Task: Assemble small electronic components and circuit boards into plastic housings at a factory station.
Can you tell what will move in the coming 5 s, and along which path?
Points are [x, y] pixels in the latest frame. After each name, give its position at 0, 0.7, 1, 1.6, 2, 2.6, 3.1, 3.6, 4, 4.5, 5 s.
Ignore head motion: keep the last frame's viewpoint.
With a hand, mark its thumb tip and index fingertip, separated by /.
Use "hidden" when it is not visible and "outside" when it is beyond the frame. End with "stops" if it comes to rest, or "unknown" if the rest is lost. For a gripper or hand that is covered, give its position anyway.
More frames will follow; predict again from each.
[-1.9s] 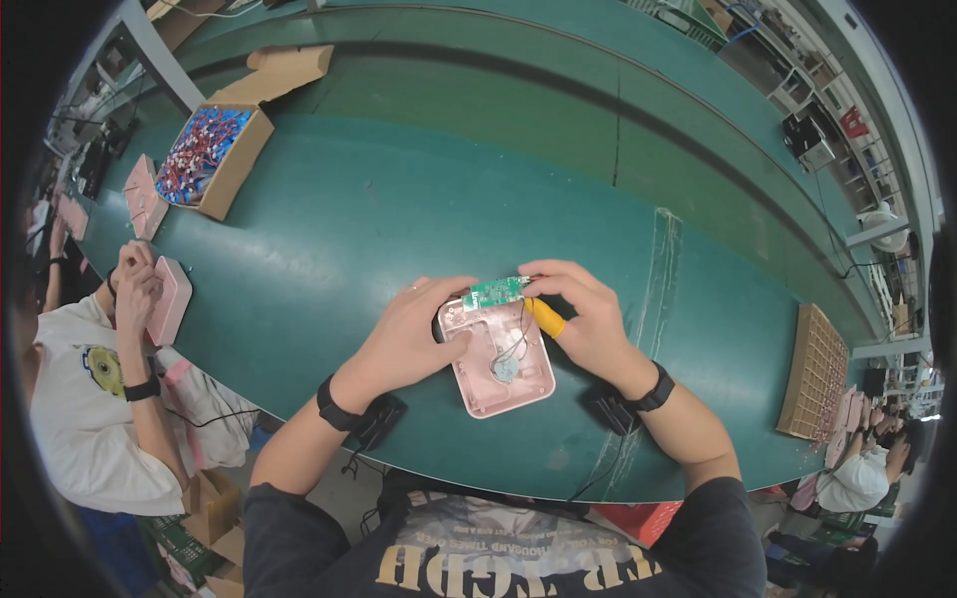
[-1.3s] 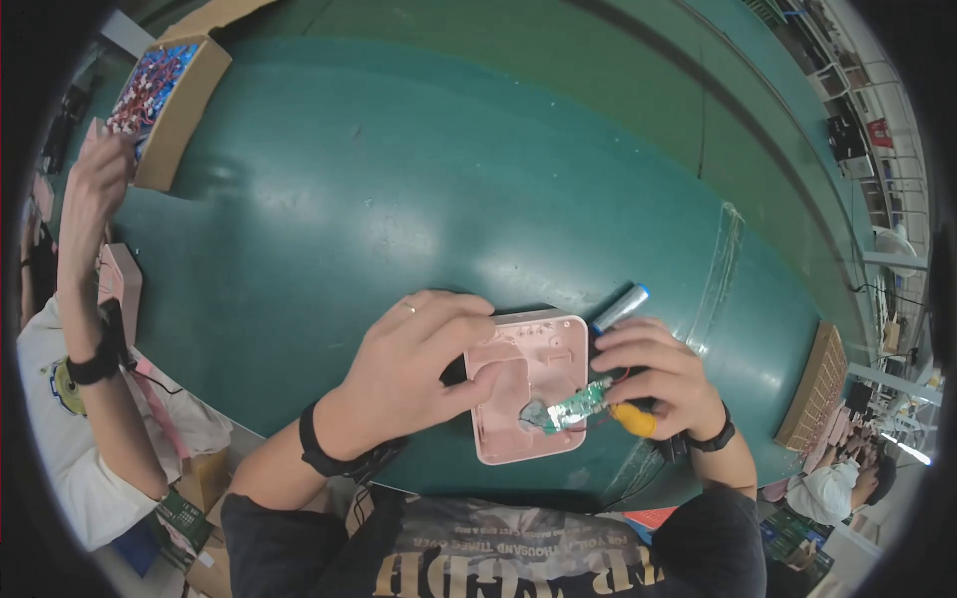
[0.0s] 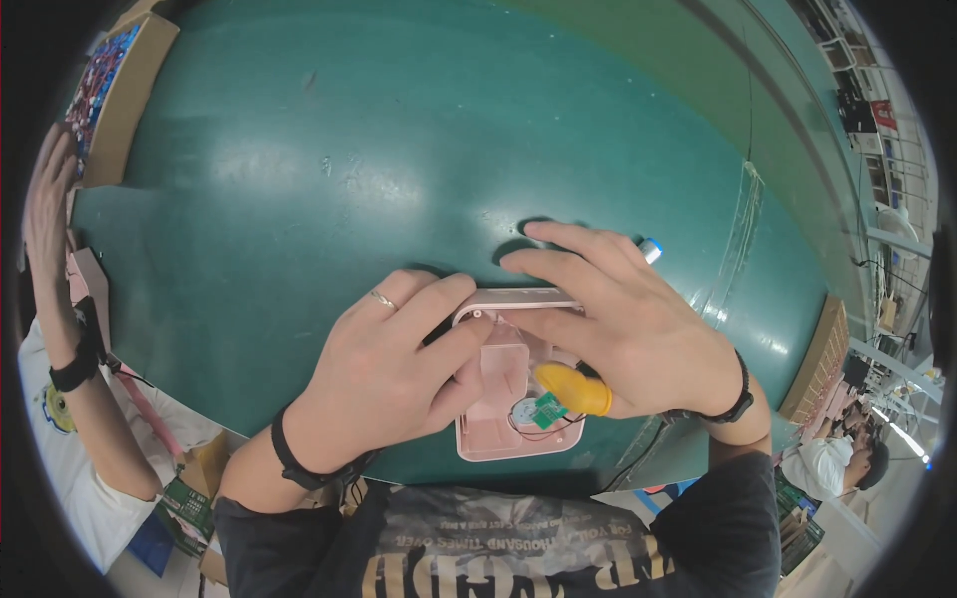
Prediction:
pink plastic housing: [519, 375] [521, 374] [524, 377] [523, 381] [524, 391] [521, 389] [525, 387] [528, 371] [528, 339] [545, 331] [547, 350]
green circuit board: [547, 410] [547, 410] [560, 374] [554, 335] [526, 321] [514, 318] [512, 308] [505, 298] [500, 274] [501, 256] [516, 273]
blue cylindrical battery: [648, 251] [648, 251] [648, 251] [648, 251] [648, 251] [648, 251] [648, 251] [598, 285] [585, 270] [516, 203] [538, 222]
left hand: [461, 349]/[473, 324] [467, 354]/[485, 329] [487, 370]/[513, 335] [478, 348]/[505, 294] [486, 350]/[505, 299] [482, 345]/[496, 318] [480, 346]/[494, 334] [473, 339]/[485, 329] [467, 319]/[463, 321] [465, 304]/[465, 297] [471, 320]/[481, 306]
right hand: [553, 371]/[521, 322] [622, 395]/[599, 345] [624, 382]/[612, 363] [599, 351]/[607, 340] [580, 355]/[574, 341] [571, 356]/[565, 331] [573, 356]/[559, 329] [622, 302]/[604, 269] [590, 366]/[586, 328] [590, 378]/[572, 346] [590, 385]/[565, 346]

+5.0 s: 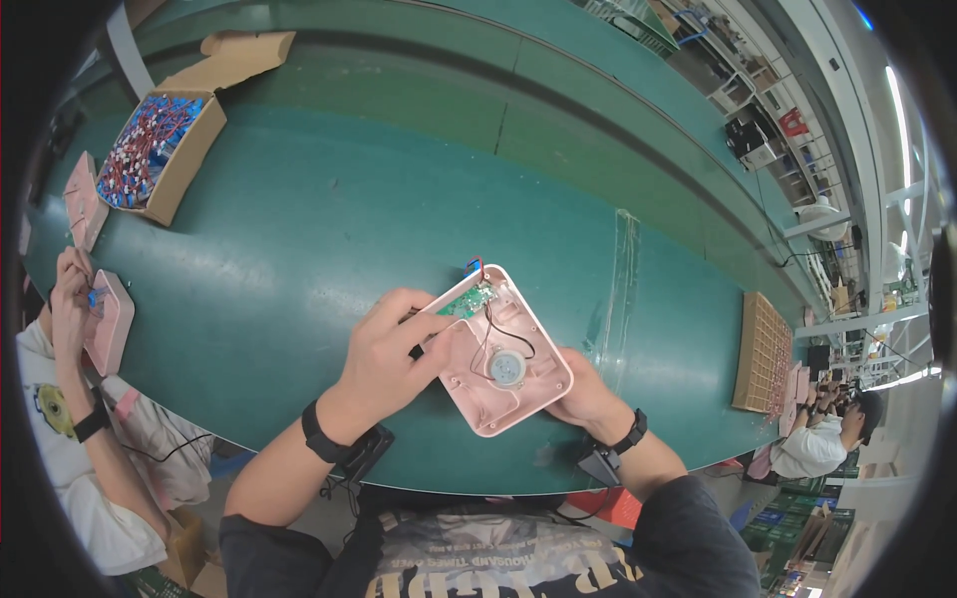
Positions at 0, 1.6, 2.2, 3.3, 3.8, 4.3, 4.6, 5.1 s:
pink plastic housing: [495, 351] [484, 370] [486, 354] [513, 368] [520, 358] [528, 345] [526, 339] [536, 337]
green circuit board: [467, 303] [467, 326] [462, 312] [501, 324] [507, 320] [512, 309] [514, 303] [529, 298]
blue cylindrical battery: [476, 266] [539, 295] [503, 332] [535, 333] [540, 357] [542, 335] [545, 322] [560, 319]
left hand: [441, 334]/[447, 321] [444, 351]/[448, 344] [446, 341]/[444, 332] [493, 350]/[473, 344] [495, 343]/[481, 336] [501, 333]/[489, 322] [504, 323]/[493, 314] [513, 319]/[500, 310]
right hand: [532, 376]/[509, 354] [543, 312]/[530, 284] [520, 344]/[504, 308] [525, 338]/[543, 331] [526, 349]/[529, 328] [544, 344]/[542, 323] [582, 300]/[584, 283] [620, 222]/[626, 202]

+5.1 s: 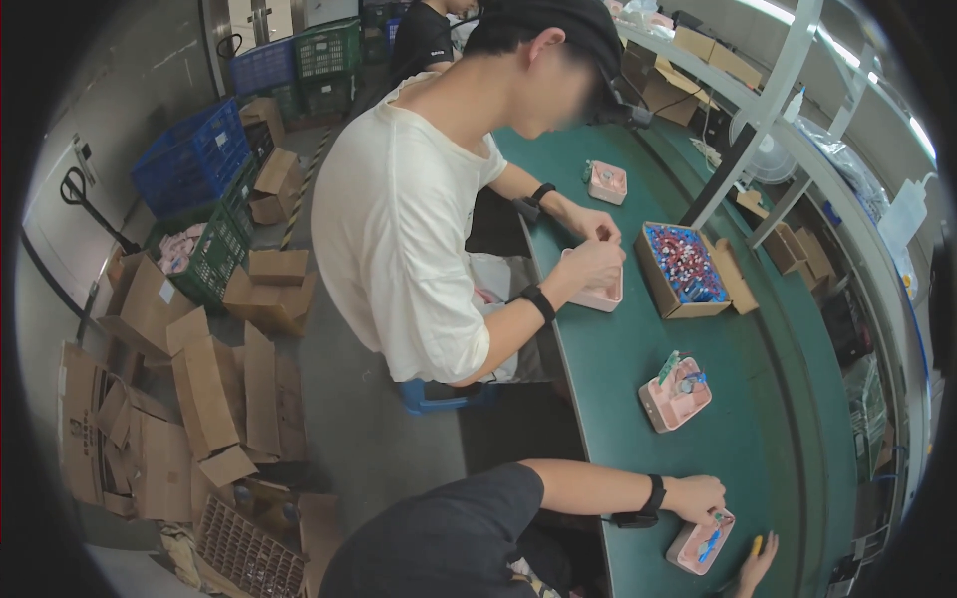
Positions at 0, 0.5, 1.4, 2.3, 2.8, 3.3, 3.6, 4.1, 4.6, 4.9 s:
pink plastic housing: [700, 540] [699, 539] [699, 541] [698, 540] [694, 540] [708, 532] [708, 531] [716, 529] [765, 481] [780, 439]
green circuit board: [719, 517] [716, 515] [716, 516] [715, 516] [716, 514] [738, 505] [734, 505] [742, 505] [793, 472] [793, 432]
blue cylindrical battery: [709, 546] [708, 543] [708, 544] [706, 545] [702, 546] [717, 537] [717, 536] [724, 536] [771, 482] [786, 437]
left hand: [704, 521]/[700, 513] [705, 522]/[702, 515] [704, 524]/[700, 518] [703, 527]/[698, 518] [693, 529]/[691, 520] [683, 513]/[691, 509] [679, 511]/[693, 505] [686, 511]/[704, 499] [743, 447]/[746, 429] [765, 417]/[757, 401]
right hand: [758, 538]/[769, 530] [768, 537]/[778, 529] [765, 540]/[774, 532] [763, 541]/[772, 532] [756, 545]/[769, 536] [722, 551]/[726, 539] [689, 563]/[687, 568] [703, 564]/[700, 579] [705, 551]/[703, 572] [702, 546]/[698, 568]

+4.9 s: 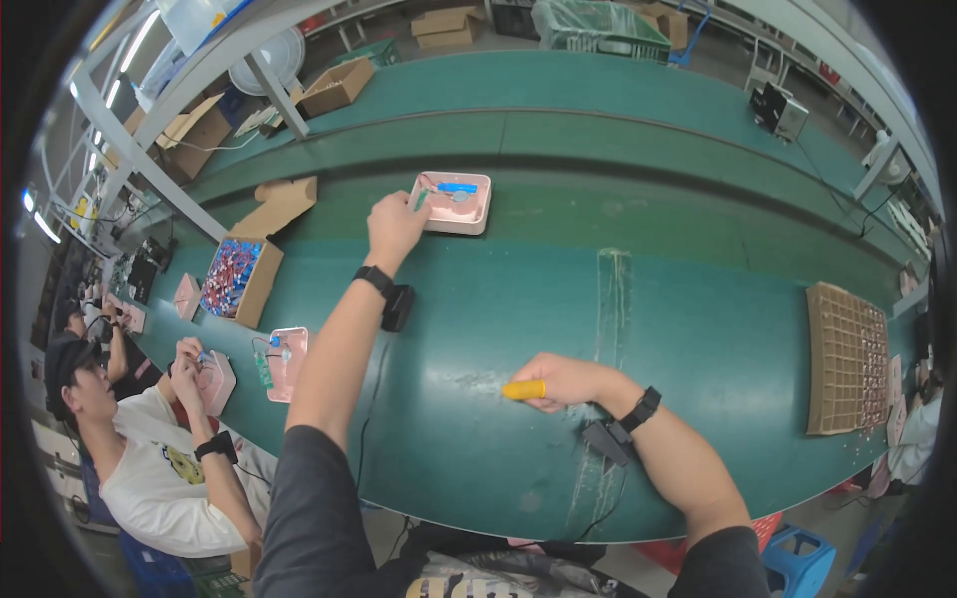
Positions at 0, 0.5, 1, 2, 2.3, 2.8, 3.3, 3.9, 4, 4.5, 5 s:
pink plastic housing: [287, 363] [287, 363] [287, 363] [287, 362] [313, 369] [377, 372] [393, 369] [393, 369] [393, 369] [434, 378] [436, 384]
green circuit board: [263, 369] [263, 369] [263, 369] [273, 371] [299, 370] [361, 347] [393, 337] [398, 362] [401, 365] [416, 329] [412, 359]
blue cylindrical battery: [275, 341] [275, 341] [275, 341] [277, 338] [315, 337] [414, 357] [450, 320] [430, 327] [430, 327] [430, 327] hidden
left hand: [429, 204]/[413, 206] [439, 225]/[425, 217] [161, 423]/[131, 411] [332, 384]/[261, 353] [357, 408]/[300, 349] [381, 417]/[368, 329] [401, 336]/[399, 332] [415, 357]/[417, 354] [420, 363]/[422, 358] [414, 396]/[397, 361] [433, 382]/[428, 328]
right hand: [505, 389]/[542, 400] [530, 383]/[562, 391] [540, 362]/[579, 373] [425, 396]/[435, 389] [379, 348]/[366, 316] [439, 375]/[418, 346] [462, 334]/[454, 310] [449, 359]/[426, 339] [451, 368]/[429, 351] [462, 345]/[452, 335] [459, 359]/[452, 345]

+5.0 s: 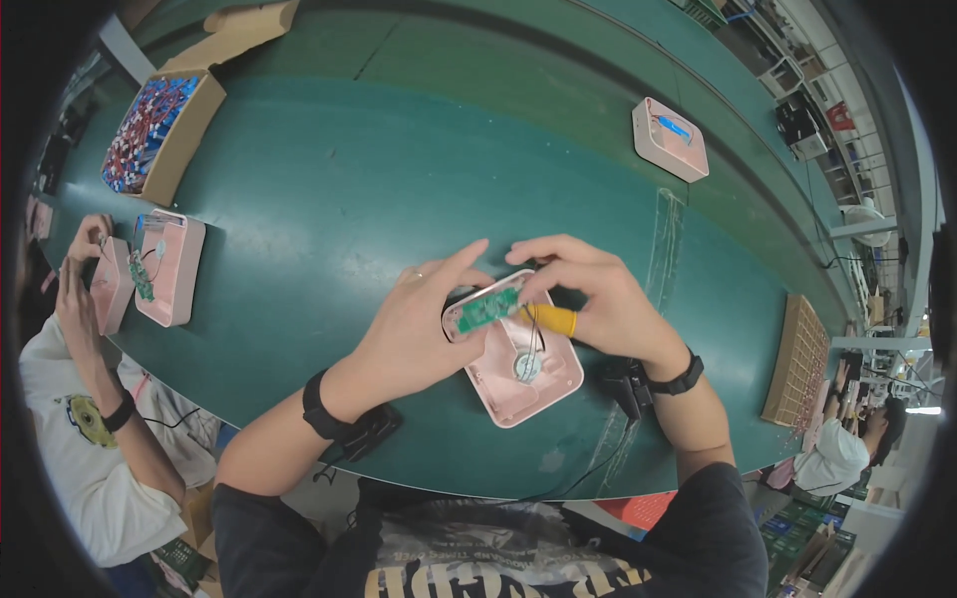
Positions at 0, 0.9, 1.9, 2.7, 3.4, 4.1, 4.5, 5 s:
pink plastic housing: [514, 350] [521, 352] [504, 316] [503, 322] [504, 323] [580, 146] [614, 112] [614, 112]
pink plastic housing: [169, 268] [169, 268] [169, 268] [169, 268] [169, 268] [169, 268] [160, 271] [218, 250]
green circuit board: [489, 309] [499, 300] [476, 268] [476, 273] [478, 273] [590, 150] [601, 104] [601, 104]
blue cylindrical battery: hidden hidden [547, 301] [530, 315] [528, 312] [605, 157] [631, 127] [631, 127]
green circuit board: [141, 277] [141, 277] [141, 277] [141, 277] [141, 277] [141, 277] [143, 280] [193, 259]
blue cylindrical battery: [141, 224] [141, 224] [141, 224] [141, 224] [141, 224] [141, 224] [137, 228] [197, 194]
left hand: [481, 333]/[487, 252] [482, 333]/[489, 320] [463, 295]/[464, 283] [465, 296]/[466, 284] [467, 294]/[465, 281] [390, 245]/[372, 227] [258, 191]/[232, 191] [334, 196]/[318, 190]
right hand: [534, 310]/[533, 289] [540, 322]/[527, 302] [545, 303]/[541, 272] [550, 313]/[535, 278] [575, 355]/[551, 324] [582, 239]/[588, 205] [559, 236]/[565, 176] unknown

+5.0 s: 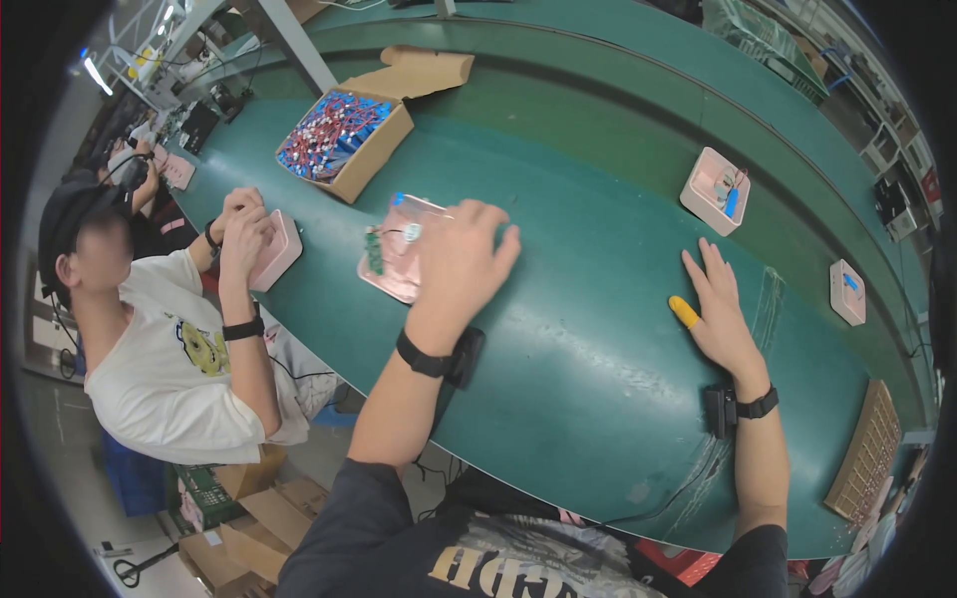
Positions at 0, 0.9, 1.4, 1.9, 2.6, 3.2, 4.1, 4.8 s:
pink plastic housing: [405, 250] [592, 316] [610, 358] [607, 366] [626, 370] [632, 384] [635, 367] [635, 364]
green circuit board: [374, 251] [575, 275] [610, 313] [623, 324] [653, 288] [620, 341] [624, 326] [623, 321]
blue cylindrical battery: [399, 200] [625, 269] [686, 302] hidden hidden [698, 307] [670, 319] [652, 351]
left hand: [509, 233]/[496, 225] [566, 284]/[572, 266] [589, 323]/[605, 302] [597, 327]/[609, 301] [587, 356]/[598, 295] [610, 361]/[619, 332] [603, 347]/[602, 340] [603, 343]/[600, 336]

